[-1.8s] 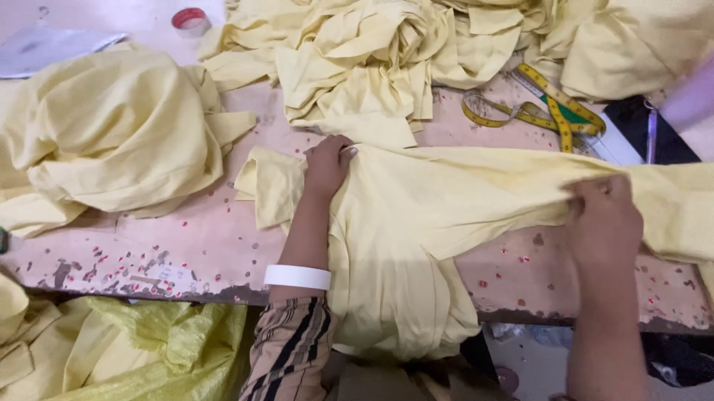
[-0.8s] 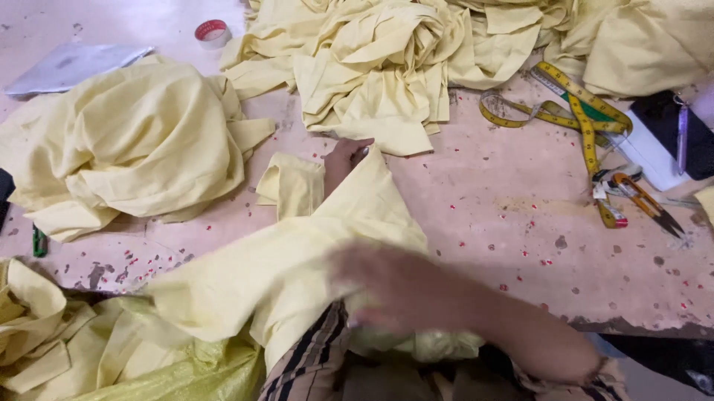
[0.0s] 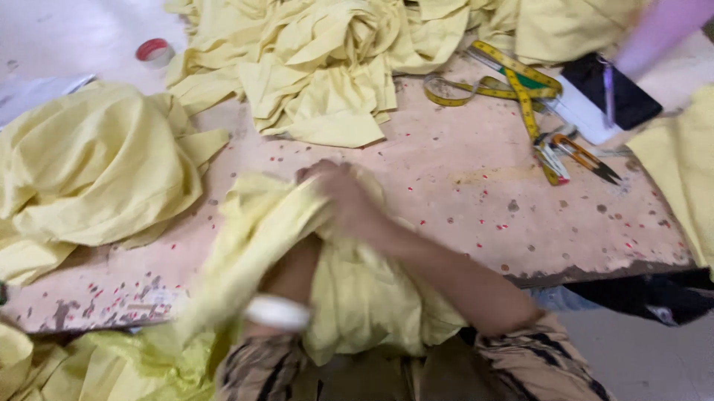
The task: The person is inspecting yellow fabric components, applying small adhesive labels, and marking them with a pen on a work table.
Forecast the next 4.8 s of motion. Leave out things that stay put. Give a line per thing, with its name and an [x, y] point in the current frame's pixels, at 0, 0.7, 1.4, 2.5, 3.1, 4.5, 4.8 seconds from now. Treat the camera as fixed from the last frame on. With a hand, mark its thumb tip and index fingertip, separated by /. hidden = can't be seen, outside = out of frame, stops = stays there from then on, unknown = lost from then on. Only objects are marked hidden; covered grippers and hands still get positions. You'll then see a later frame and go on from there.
pale yellow long-sleeved shirt: [340, 256] [341, 236] [328, 219] [351, 228] [342, 226] [348, 234] [344, 238]
left hand: [318, 175]/[324, 168] [284, 189]/[285, 173] [250, 172]/[257, 163] [279, 177]/[285, 169] [281, 176]/[285, 166] [334, 264]/[319, 213] [332, 269]/[304, 227]
right hand: [345, 197]/[339, 181] [599, 241]/[598, 240] [572, 53]/[590, 52] [606, 194]/[619, 198] [616, 62]/[637, 54] [430, 166]/[424, 146] [411, 237]/[402, 192]

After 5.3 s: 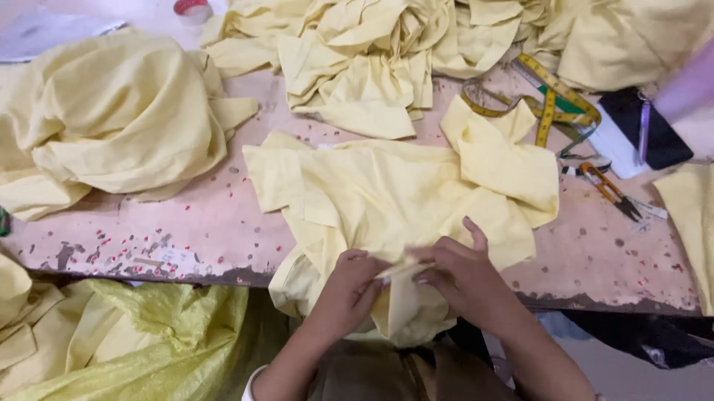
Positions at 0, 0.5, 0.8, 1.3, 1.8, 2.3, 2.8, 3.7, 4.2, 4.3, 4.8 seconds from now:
pale yellow long-sleeved shirt: [390, 223] [386, 222] [383, 231] [387, 227] [386, 226] [387, 226] [390, 225] [377, 230] stops
left hand: [383, 284]/[397, 273] [393, 284]/[403, 275] [398, 279]/[397, 270] [385, 275]/[389, 245] [391, 287]/[413, 278] [379, 234]/[378, 210] [395, 307]/[410, 270] [394, 257]/[382, 220] [380, 277]/[386, 296] [376, 282]/[383, 305] [374, 281]/[371, 286]
right hand: [422, 276]/[415, 252] [475, 158]/[492, 142] [440, 220]/[410, 213] [441, 284]/[423, 271] [435, 281]/[419, 271] [430, 296]/[419, 297] [430, 289]/[427, 261] [448, 272]/[449, 257] [461, 288]/[464, 248] [461, 295]/[463, 259] [483, 276]/[480, 290]

